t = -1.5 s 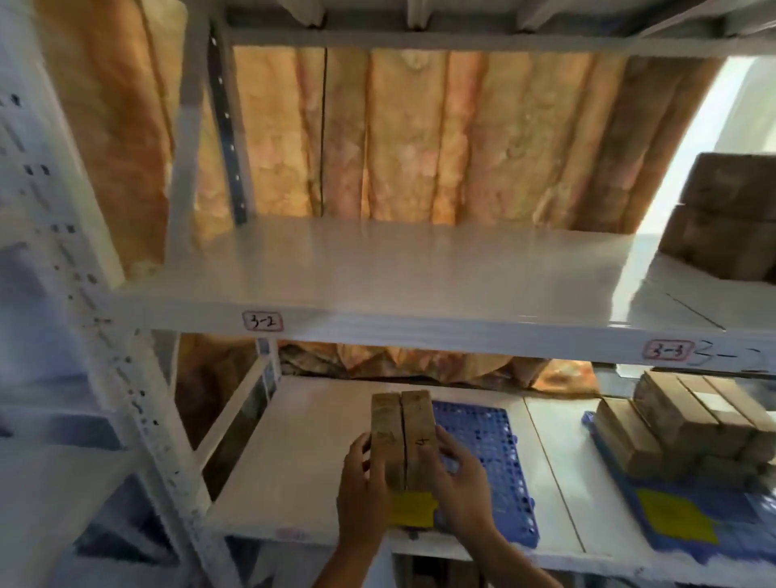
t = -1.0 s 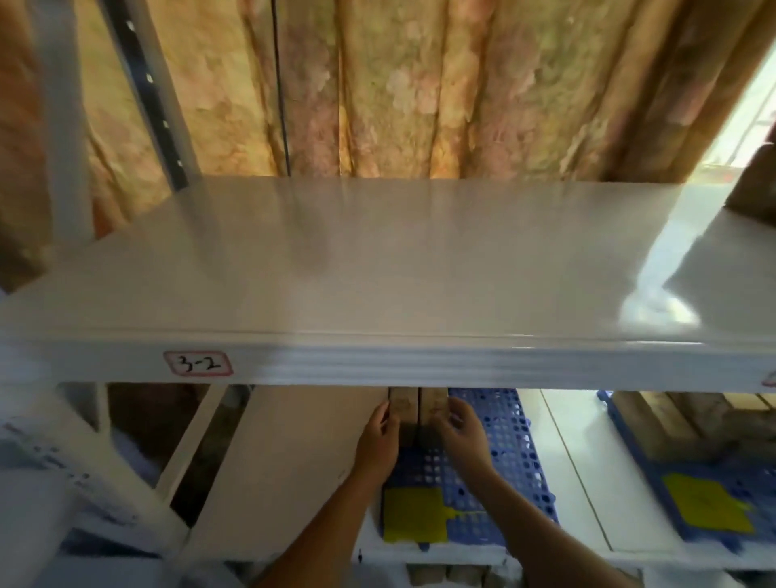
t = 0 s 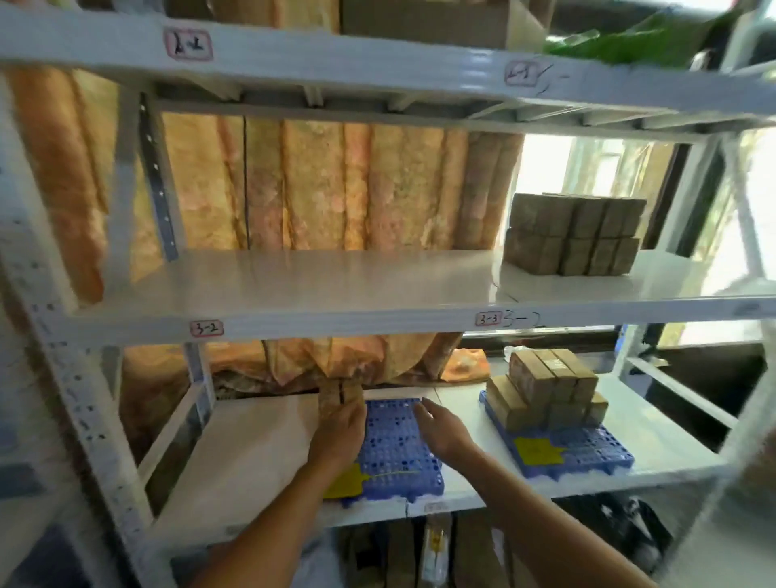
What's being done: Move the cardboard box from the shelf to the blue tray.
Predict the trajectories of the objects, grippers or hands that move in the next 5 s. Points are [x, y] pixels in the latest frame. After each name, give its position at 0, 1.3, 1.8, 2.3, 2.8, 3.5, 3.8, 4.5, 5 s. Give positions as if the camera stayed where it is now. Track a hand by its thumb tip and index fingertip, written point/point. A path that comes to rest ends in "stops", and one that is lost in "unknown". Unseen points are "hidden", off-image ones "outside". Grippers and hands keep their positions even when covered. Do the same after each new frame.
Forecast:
pair of cardboard boxes with handwriting: [555, 215] [545, 219] [539, 207] [524, 216] [497, 319] [409, 432] [407, 418] [391, 409] [392, 413]
left hand: [363, 403]/[363, 398] [549, 190]/[545, 193] [535, 182]/[538, 183] [513, 197]/[527, 192] [503, 354]/[478, 321] [398, 442]/[385, 431] [393, 423]/[389, 418] [353, 414]/[349, 405] [355, 418]/[352, 410]
right hand: [415, 402]/[420, 402] [581, 208]/[595, 199] [578, 192]/[578, 200] [560, 210]/[559, 207] [561, 349]/[567, 330] [426, 434]/[434, 424] [417, 418]/[426, 412] [399, 410]/[409, 402] [399, 415]/[409, 410]

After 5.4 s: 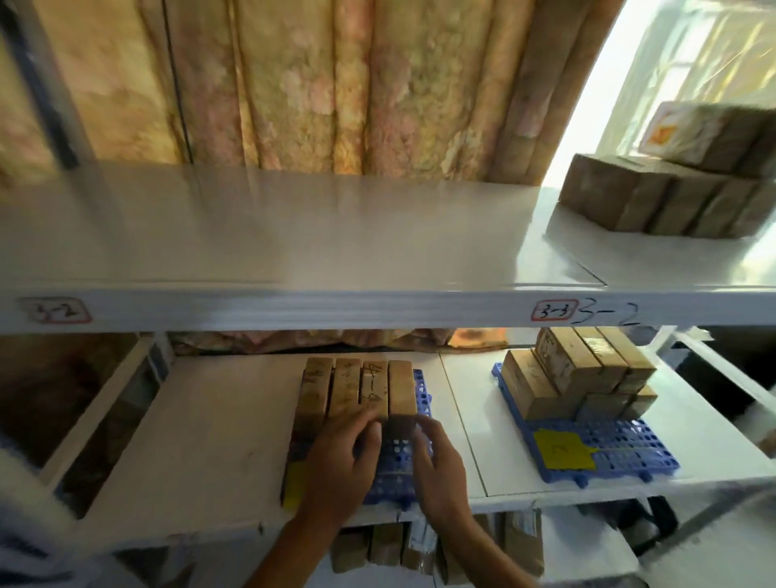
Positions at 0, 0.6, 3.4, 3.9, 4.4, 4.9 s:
pair of plain cardboard boxes: [637, 194] [637, 194] [345, 471] [311, 406] [322, 388] [325, 377]
left hand: [374, 424]/[383, 408] outside [331, 513]/[294, 480] [296, 428]/[278, 407] [310, 374]/[293, 363] [284, 399]/[274, 375]
right hand: [415, 429]/[410, 414] outside [375, 530]/[377, 488] [338, 439]/[341, 413] [345, 379]/[337, 369] [360, 400]/[362, 390]

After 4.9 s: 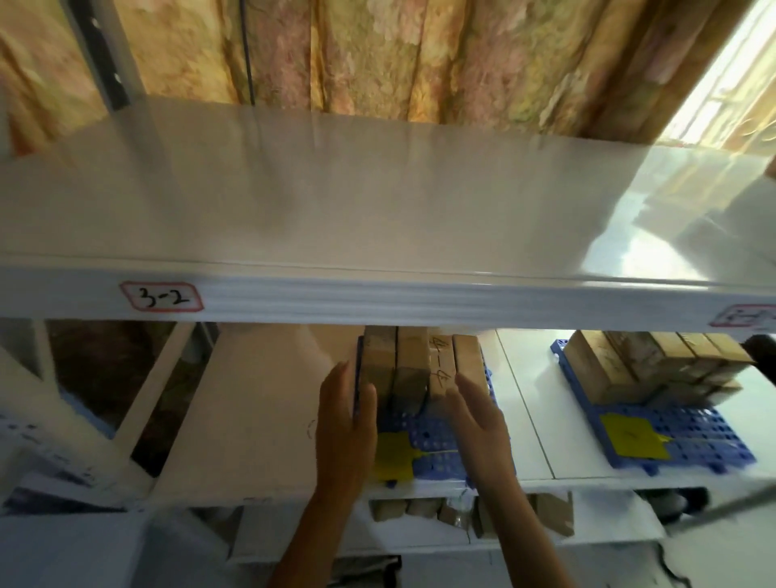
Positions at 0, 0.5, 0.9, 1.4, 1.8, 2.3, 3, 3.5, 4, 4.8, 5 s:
pair of taped cardboard boxes: hidden outside outside outside outside outside outside [561, 477] [496, 386] [460, 362] [455, 361]
left hand: [369, 383]/[358, 357] outside outside outside outside outside outside [580, 534]/[549, 494] [483, 404]/[479, 393] [480, 410]/[451, 382] [483, 415]/[467, 386]
right hand: [451, 388]/[446, 375] outside outside outside outside outside outside [659, 526]/[623, 494] [537, 415]/[531, 397] [487, 372]/[485, 359] [482, 363]/[474, 352]

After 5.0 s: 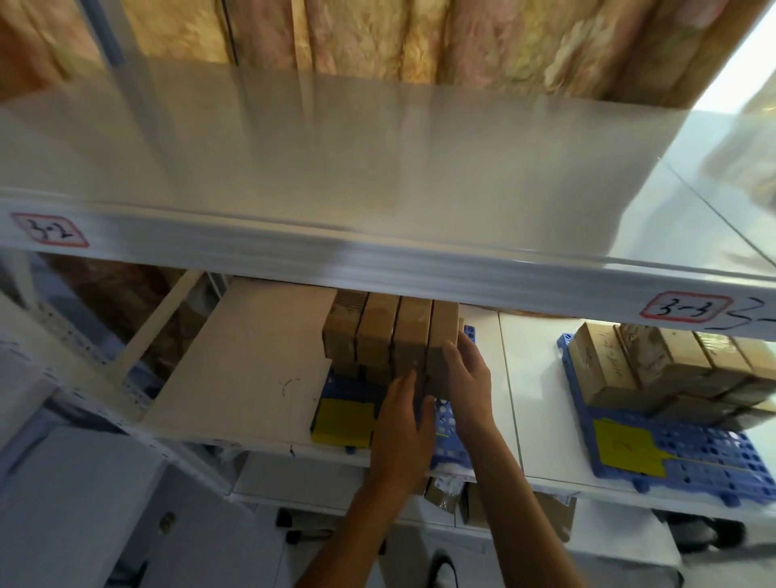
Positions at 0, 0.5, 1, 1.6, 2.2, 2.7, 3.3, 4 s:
left hand: [433, 395]/[423, 364] [457, 406]/[452, 385] [650, 460]/[640, 417] unknown
right hand: [446, 344]/[443, 332] [470, 361]/[476, 347] [655, 434]/[638, 395] outside outside outside unknown

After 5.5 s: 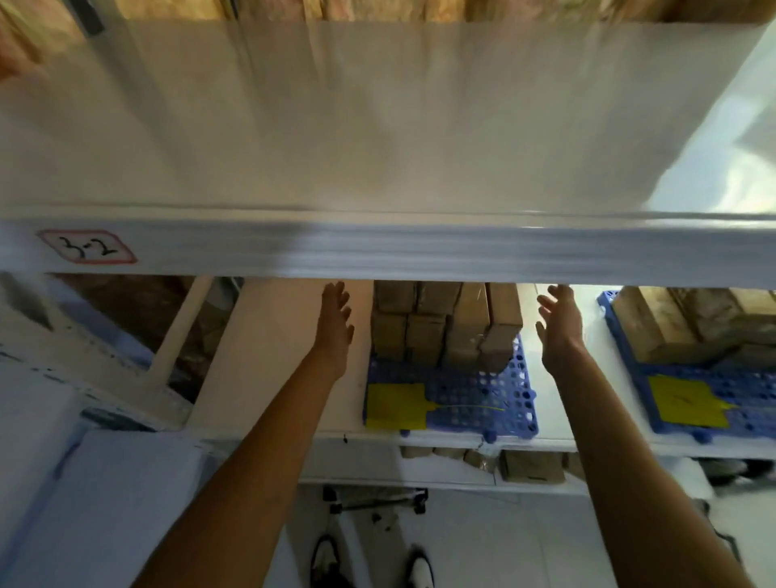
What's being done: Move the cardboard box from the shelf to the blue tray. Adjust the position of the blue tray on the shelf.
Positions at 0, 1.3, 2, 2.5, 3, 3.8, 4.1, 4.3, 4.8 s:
blue perforated tray with yellow tag: [703, 386] [703, 386] [703, 386] [703, 386] [703, 386] [703, 386] [703, 386] [715, 392] [728, 391]
left hand: [333, 285]/[343, 284] [380, 324]/[400, 325] [409, 394]/[420, 382] [571, 436]/[579, 430] [677, 352]/[666, 344] [669, 340]/[652, 327] [642, 354]/[625, 353] [644, 362]/[641, 365] [644, 366]/[628, 367]
right hand: [553, 290]/[537, 288] [506, 318]/[494, 322] [574, 378]/[550, 376] [724, 449]/[686, 441] outside outside outside outside outside

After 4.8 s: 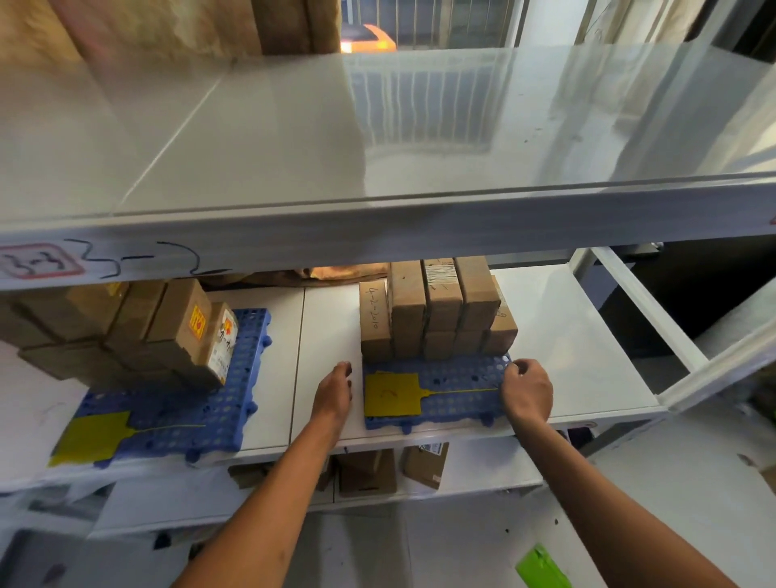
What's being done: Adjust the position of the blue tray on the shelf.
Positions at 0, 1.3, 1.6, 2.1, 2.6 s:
blue perforated tray with yellow tag: [170, 402] [170, 402] [167, 407] [182, 403] [150, 417]
left hand: [342, 364]/[350, 366] [71, 396]/[69, 370] [59, 420]/[64, 410] [86, 424]/[103, 410] [34, 447]/[47, 428]
right hand: [515, 367]/[513, 369] [201, 391]/[199, 367] [237, 402]/[257, 384] [254, 403]/[262, 394] [233, 412]/[260, 389]

